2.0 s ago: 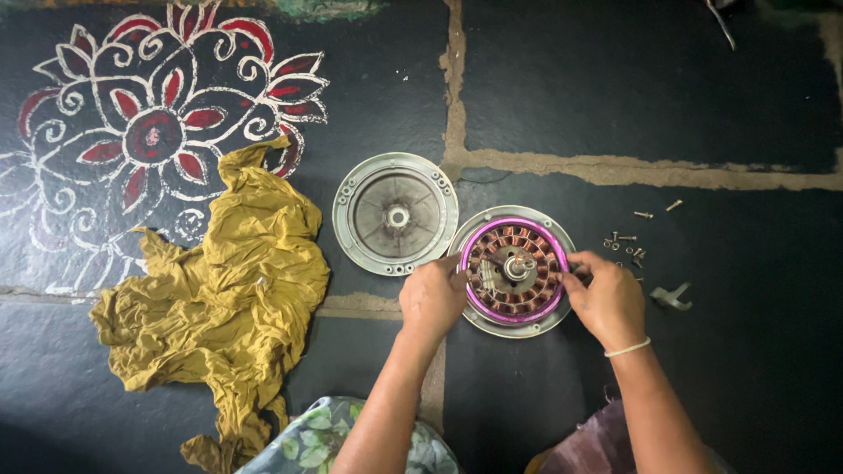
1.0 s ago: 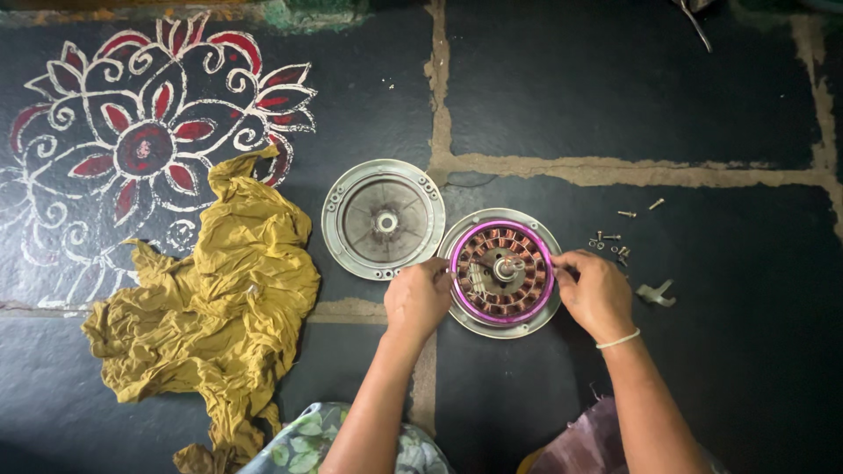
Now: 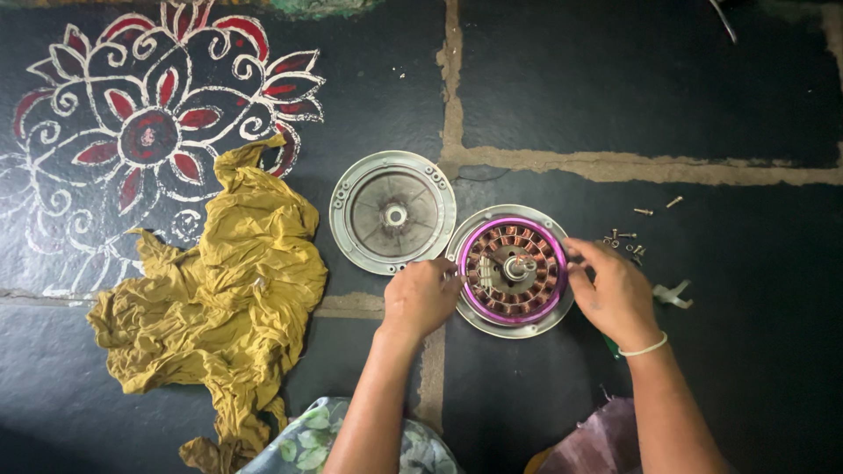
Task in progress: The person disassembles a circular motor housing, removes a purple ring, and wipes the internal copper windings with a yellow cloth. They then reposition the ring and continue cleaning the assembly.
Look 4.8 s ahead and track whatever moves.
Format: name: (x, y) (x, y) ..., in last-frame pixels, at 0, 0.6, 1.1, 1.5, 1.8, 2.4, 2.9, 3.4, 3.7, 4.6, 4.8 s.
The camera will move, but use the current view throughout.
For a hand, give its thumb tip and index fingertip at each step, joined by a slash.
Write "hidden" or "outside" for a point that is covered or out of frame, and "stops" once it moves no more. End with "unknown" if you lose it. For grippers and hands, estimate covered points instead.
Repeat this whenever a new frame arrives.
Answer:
motor housing with copper windings and purple ring: (512, 271) (510, 272) (512, 273) (513, 273) (512, 273) (516, 273) (515, 273) (515, 273) (516, 272) (517, 254) (518, 254)
left hand: (461, 280)/(453, 270) (448, 280)/(438, 252) (454, 288)/(441, 249) (458, 293)/(440, 246) (468, 309)/(440, 248) (485, 324)/(442, 243) (479, 328)/(445, 241) (475, 333)/(443, 243) (479, 327)/(443, 242) (489, 313)/(454, 231) (493, 318)/(452, 231)
right hand: (570, 268)/(566, 241) (519, 271)/(516, 253) (520, 278)/(547, 271) (526, 276)/(529, 257) (519, 276)/(539, 257) (519, 286)/(530, 263) (533, 281)/(532, 247) (558, 280)/(568, 246) (582, 269)/(584, 248) (563, 257)/(568, 224) (539, 257)/(535, 231)

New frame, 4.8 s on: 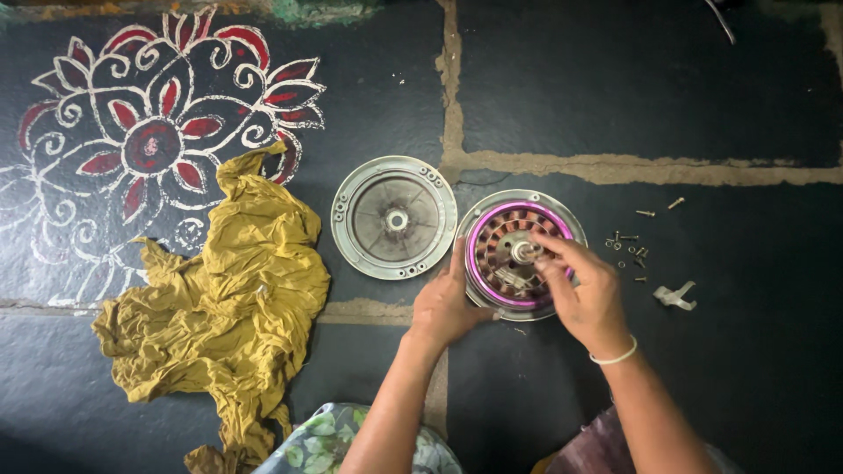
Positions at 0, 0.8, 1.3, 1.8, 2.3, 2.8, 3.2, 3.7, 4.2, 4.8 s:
left hand: (495, 320)/(453, 233) (495, 319)/(453, 236) (496, 319)/(455, 238) (493, 318)/(456, 236) (496, 321)/(455, 239) (499, 318)/(461, 235) (501, 303)/(467, 234) stops
right hand: (540, 258)/(535, 232) (544, 258)/(562, 224) (539, 259)/(544, 231) (534, 256)/(552, 241) (540, 259)/(545, 234) (545, 255)/(552, 230) (558, 251)/(575, 225) (543, 270)/(542, 228) (523, 259)/(546, 250) (531, 264)/(551, 239)

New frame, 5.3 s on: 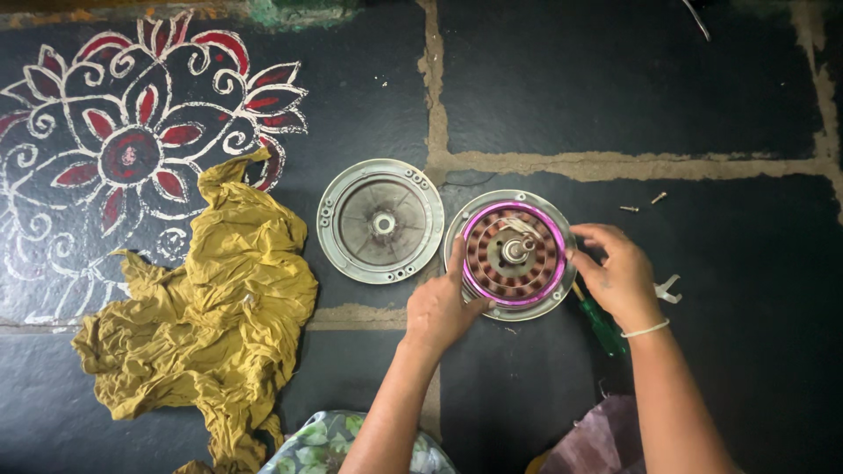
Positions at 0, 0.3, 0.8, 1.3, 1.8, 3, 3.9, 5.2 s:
round cream motor cover: (381, 221) (381, 221) (381, 221) (381, 221) (381, 221) (371, 207) (536, 242) (523, 243)
left hand: (488, 306)/(452, 234) (489, 307)/(452, 234) (472, 279)/(436, 226) (467, 271)/(447, 239) (469, 268)/(452, 237) (385, 243)/(386, 215) (467, 264)/(475, 236) (459, 247)/(460, 230)
right hand: (567, 254)/(573, 229) (564, 261)/(565, 237) (575, 238)/(575, 218) (550, 258)/(554, 244) (550, 260)/(558, 246) (555, 256)/(562, 239) (627, 223)/(617, 202) (603, 230)/(592, 218)

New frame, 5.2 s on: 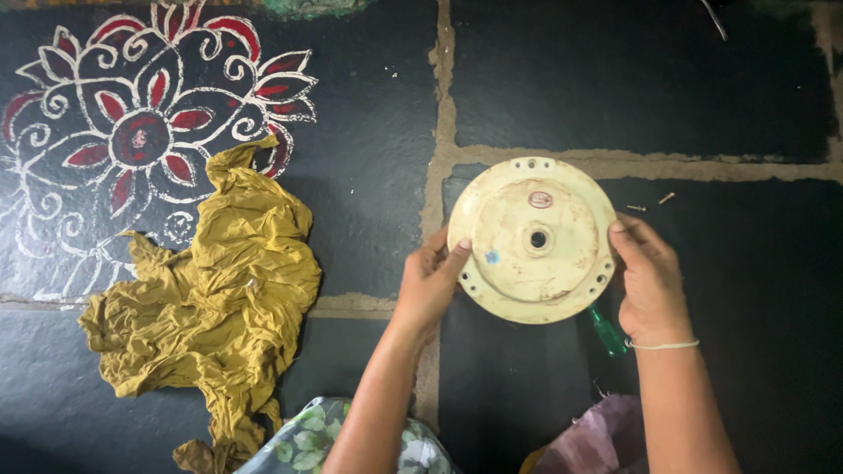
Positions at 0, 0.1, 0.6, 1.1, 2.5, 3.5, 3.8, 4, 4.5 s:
round cream motor cover: (533, 240) (528, 241) (523, 250) (534, 256) (529, 247) (525, 249) (525, 249) (525, 249) (484, 241)
left hand: (468, 242)/(470, 225) (464, 238)/(461, 221) (460, 237)/(456, 216) (475, 243)/(464, 216) (476, 242)/(454, 213) (473, 245)/(454, 216) (472, 246)/(452, 219) (472, 245)/(451, 217) (388, 219)/(417, 213)
right hand: (616, 230)/(605, 218) (605, 229)/(594, 220) (592, 249)/(588, 249) (602, 262)/(602, 242) (592, 257)/(596, 241) (583, 260)/(595, 247) (582, 260)/(595, 246) (581, 259)/(582, 248) (588, 264)/(572, 220)

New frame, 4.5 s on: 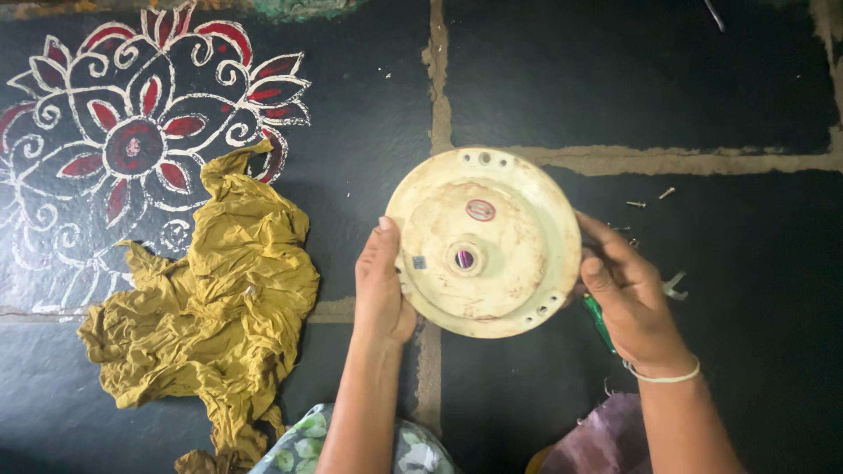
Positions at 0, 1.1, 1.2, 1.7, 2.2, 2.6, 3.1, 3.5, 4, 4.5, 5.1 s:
motor housing with copper windings and purple ring: hidden (515, 251) (516, 250) (516, 251) (514, 252) (516, 255) (528, 263) (526, 273) (520, 272) stops
round cream motor cover: (481, 244) (378, 225) (374, 225) stops
left hand: (385, 223)/(414, 216) (321, 250)/(334, 233) (320, 254)/(332, 238) (353, 245)/(315, 252) (494, 274)/(496, 236) (538, 288)/(538, 241) (535, 280)/(542, 250) (537, 280)/(538, 255) (536, 279)/(541, 253) (531, 282)/(545, 252) (530, 283)/(547, 249)
right hand: (586, 264)/(570, 219) (539, 253)/(542, 251) (540, 254)/(543, 250) (551, 255)/(550, 247) (544, 257)/(543, 249) (547, 266)/(546, 257) (544, 263)/(546, 256) (543, 259)/(549, 251) (551, 281)/(542, 259) (542, 274)/(543, 264) (553, 259)/(552, 257)

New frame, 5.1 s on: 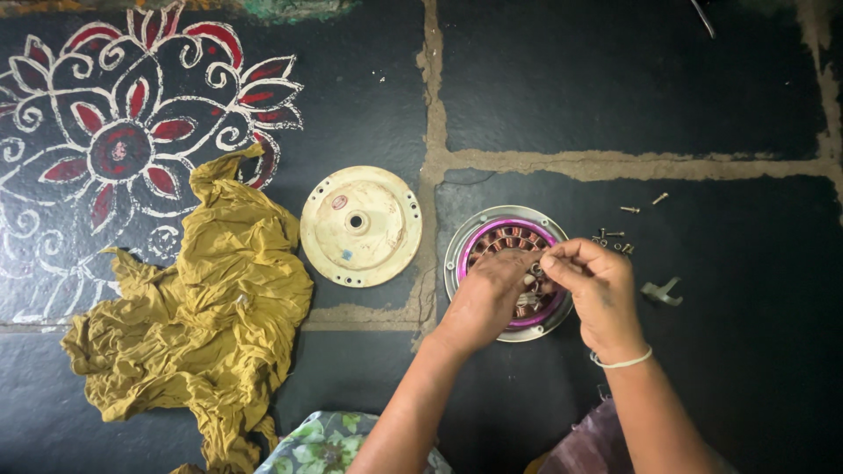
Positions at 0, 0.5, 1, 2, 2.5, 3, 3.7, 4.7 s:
motor housing with copper windings and purple ring: (511, 273) (512, 273) (511, 274) (526, 275) (529, 266) (522, 261) stops
left hand: (524, 284)/(541, 251) (524, 285)/(537, 255) (521, 279)/(529, 257) (471, 244)/(464, 219) (468, 250)/(462, 227) (466, 254)/(462, 234) (474, 274)/(457, 243) (482, 279)/(457, 243)
right hand: (546, 260)/(545, 259) (544, 268)/(540, 260) (526, 267)/(537, 258) (546, 267)/(556, 265) (554, 253)/(566, 256) (538, 247)/(546, 243) (570, 255)/(577, 247) (573, 255)/(575, 250)

